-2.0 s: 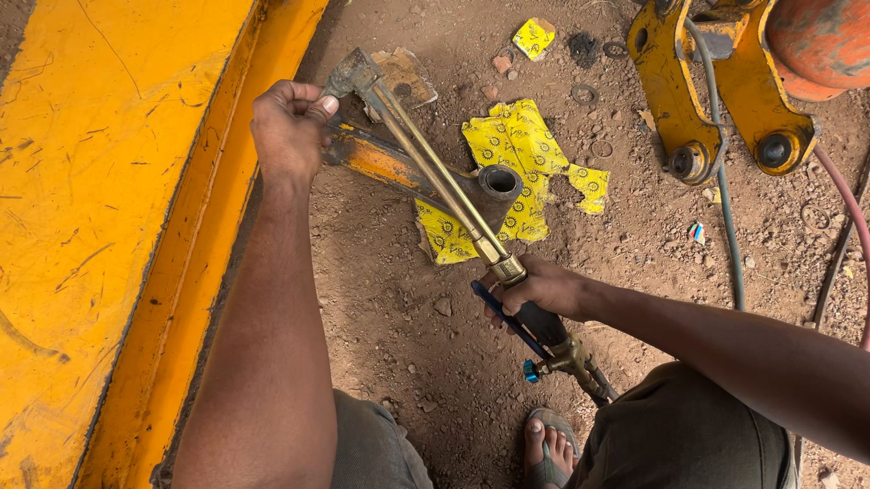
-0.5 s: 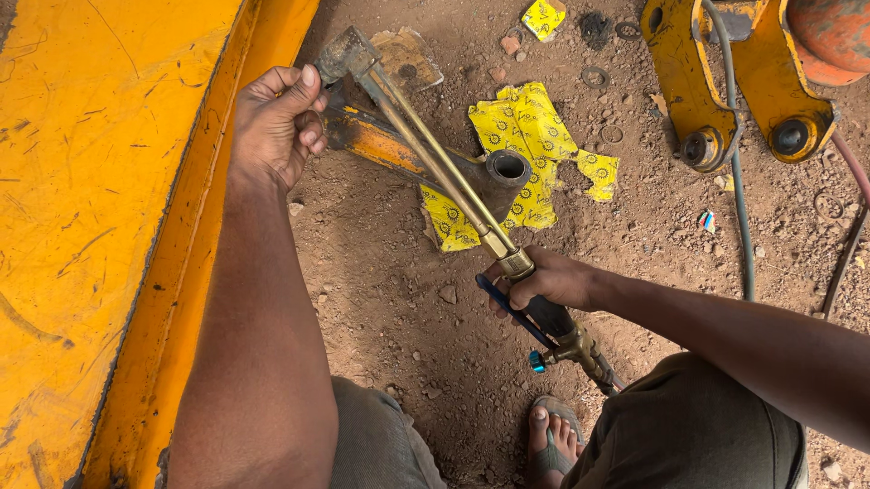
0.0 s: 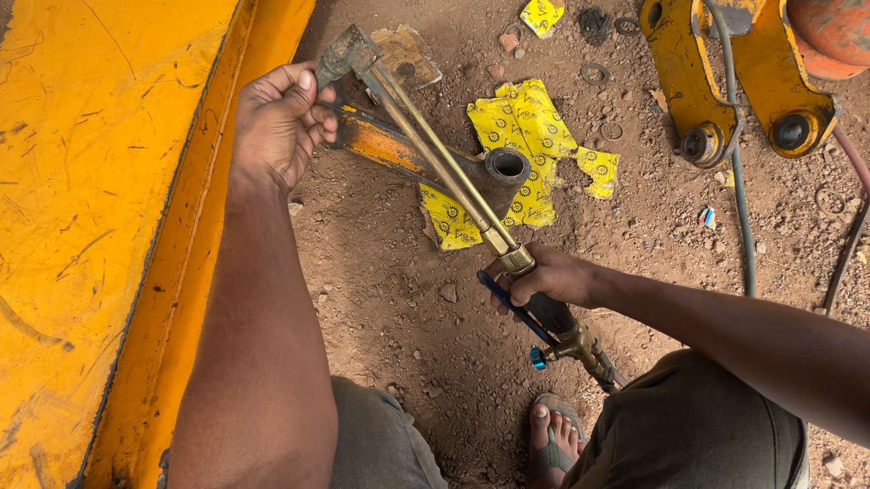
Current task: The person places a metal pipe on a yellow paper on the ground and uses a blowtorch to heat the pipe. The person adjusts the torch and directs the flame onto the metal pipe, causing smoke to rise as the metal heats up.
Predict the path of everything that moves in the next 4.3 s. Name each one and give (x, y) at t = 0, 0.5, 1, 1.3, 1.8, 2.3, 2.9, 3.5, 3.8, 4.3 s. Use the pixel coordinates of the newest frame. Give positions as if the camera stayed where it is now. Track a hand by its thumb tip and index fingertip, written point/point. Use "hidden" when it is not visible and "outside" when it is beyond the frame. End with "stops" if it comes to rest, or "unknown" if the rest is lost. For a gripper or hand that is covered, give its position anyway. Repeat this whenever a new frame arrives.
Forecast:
left hand: (309, 70)/(322, 67) (309, 72)/(317, 96) (310, 88)/(320, 98) (309, 87)/(318, 102) (310, 64)/(327, 90) (311, 70)/(327, 91) (313, 81)/(321, 80) (305, 86)/(323, 91) stops
right hand: (524, 303)/(488, 282) (525, 302)/(490, 281) (523, 299)/(493, 280) (522, 299)/(492, 280) (518, 297)/(495, 279) (514, 294)/(503, 286) stops

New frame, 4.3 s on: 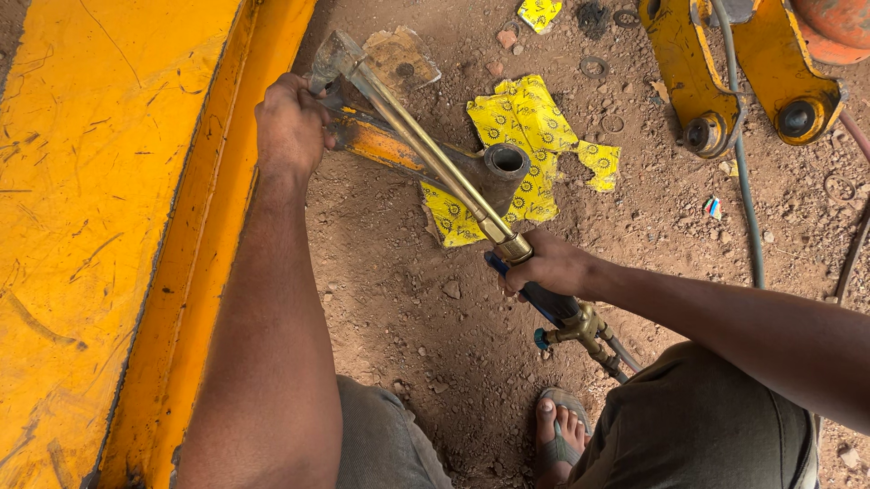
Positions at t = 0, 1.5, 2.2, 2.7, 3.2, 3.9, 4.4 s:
left hand: (300, 91)/(321, 97) (318, 79)/(321, 89) (307, 60)/(320, 75) (299, 53)/(314, 77) (307, 34)/(318, 49) (285, 28)/(307, 53) (289, 37)/(304, 55)

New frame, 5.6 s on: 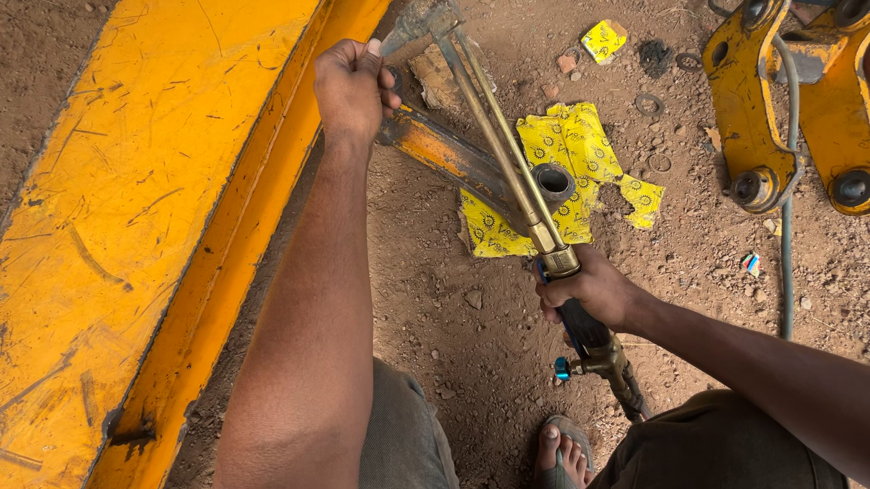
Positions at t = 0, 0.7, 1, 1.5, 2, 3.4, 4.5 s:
brass gas cutting torch: (553, 250) (551, 251) (547, 251) (547, 257) (549, 250) (544, 244) (455, 193)
left hand: (374, 45)/(385, 70) (378, 53)/(388, 70) (362, 47)/(374, 61) (370, 65)/(382, 68) (376, 66)/(386, 77) (368, 50)/(386, 63) (392, 91)/(401, 102)
right hand: (547, 300)/(545, 287) (545, 299)/(543, 288) (545, 299)/(543, 289) (548, 309)/(517, 289) (544, 300)/(518, 265) (538, 296)/(516, 277) (455, 258)/(449, 232)

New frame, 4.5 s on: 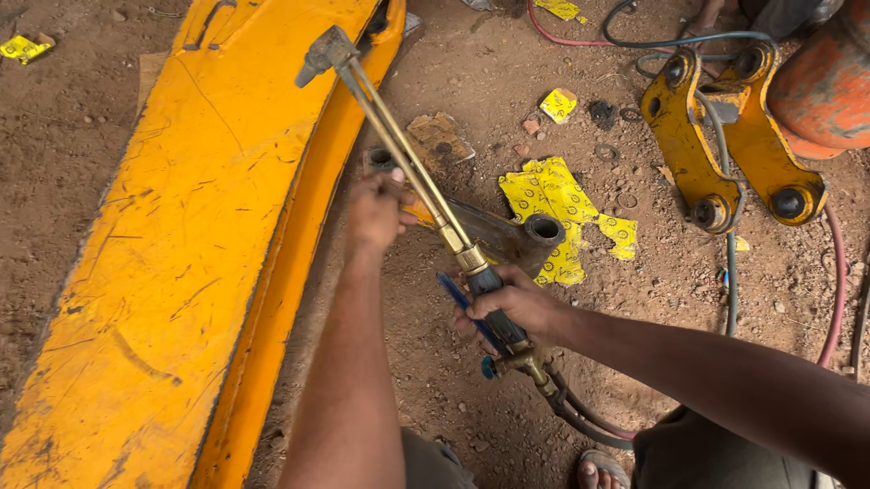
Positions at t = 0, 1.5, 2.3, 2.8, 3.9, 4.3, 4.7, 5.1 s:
brass gas cutting torch: (465, 251) (459, 261) (457, 256) (467, 254) (466, 235) (461, 237) (462, 223) (466, 223)
left hand: (397, 170)/(404, 177) (470, 242)/(450, 248) (467, 234)/(447, 238) (476, 240)/(460, 242) (459, 224)/(455, 225) (443, 303)/(456, 309) (476, 303)/(499, 317) (480, 305)/(502, 317)
right hand: (476, 311)/(462, 286) (456, 295)/(458, 298) (454, 291)/(456, 294) (462, 289)/(464, 290) (463, 263)/(459, 274) (462, 255)/(455, 275) (465, 240)/(452, 267) (468, 239)/(455, 268)

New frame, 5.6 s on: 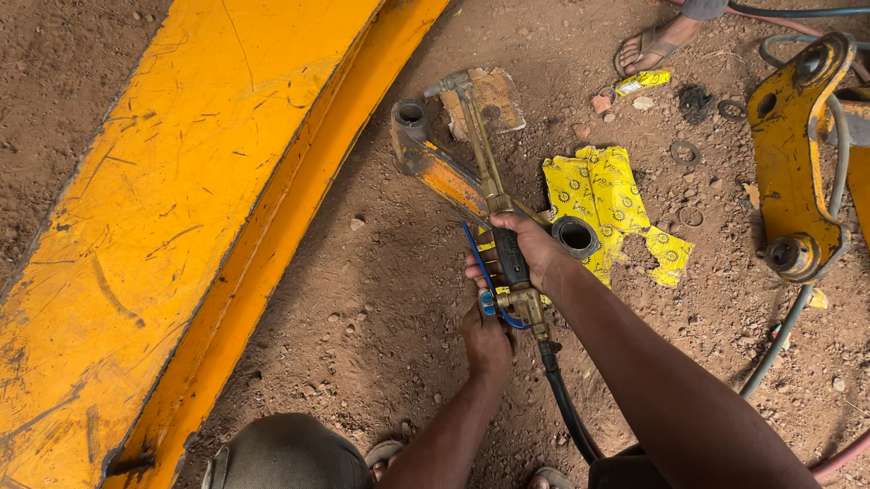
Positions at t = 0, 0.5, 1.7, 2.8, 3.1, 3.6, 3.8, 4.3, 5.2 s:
brass gas cutting torch: (498, 197) (496, 200) (499, 200) (501, 199) (504, 199) (492, 180) (477, 174) (473, 168) (501, 170)
left hand: (488, 292)/(508, 313) (491, 301)/(506, 318) (487, 290)/(510, 323) (495, 291)/(515, 317) (494, 293)/(514, 320) (464, 274)/(495, 297) (455, 267)/(491, 280) (477, 256)/(490, 253) (474, 248)/(493, 250)
right hand: (495, 215)/(477, 241) (496, 218)/(476, 244) (499, 218)/(483, 246) (503, 215)/(488, 241) (504, 216)/(488, 243) (488, 195)/(477, 213) (472, 190)/(461, 199) (467, 184)/(465, 189) (499, 186)/(487, 192)

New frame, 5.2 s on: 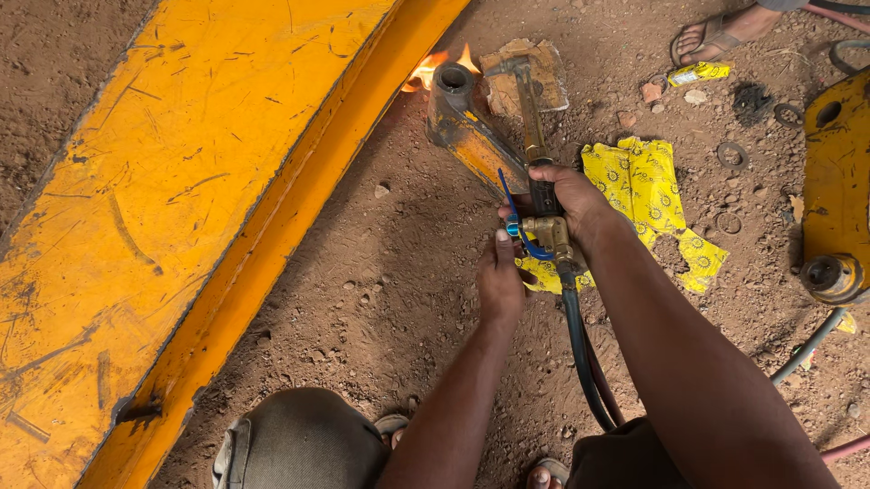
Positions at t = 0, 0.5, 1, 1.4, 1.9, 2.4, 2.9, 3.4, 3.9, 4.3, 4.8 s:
brass gas cutting torch: (537, 153) (536, 167) (540, 175) (540, 177) (539, 175) (549, 169) (576, 165) (616, 158) (622, 160) (625, 161) (630, 165)
left hand: (500, 233)/(517, 237) (540, 247)/(530, 251) (539, 253)/(531, 252) (540, 254)/(531, 257) (532, 250)/(526, 268) (540, 244)/(526, 264) (552, 234)/(536, 261) (557, 269)/(567, 268) (556, 266)/(570, 275) (559, 247)/(560, 261) (576, 271)/(572, 264)
right hand: (532, 170)/(518, 175) (537, 197)/(526, 203) (541, 203)/(530, 210) (540, 203)/(529, 212) (537, 203)/(525, 210) (545, 197)/(535, 206) (565, 192)/(554, 198) (594, 207)/(590, 207) (596, 210)/(592, 208) stops

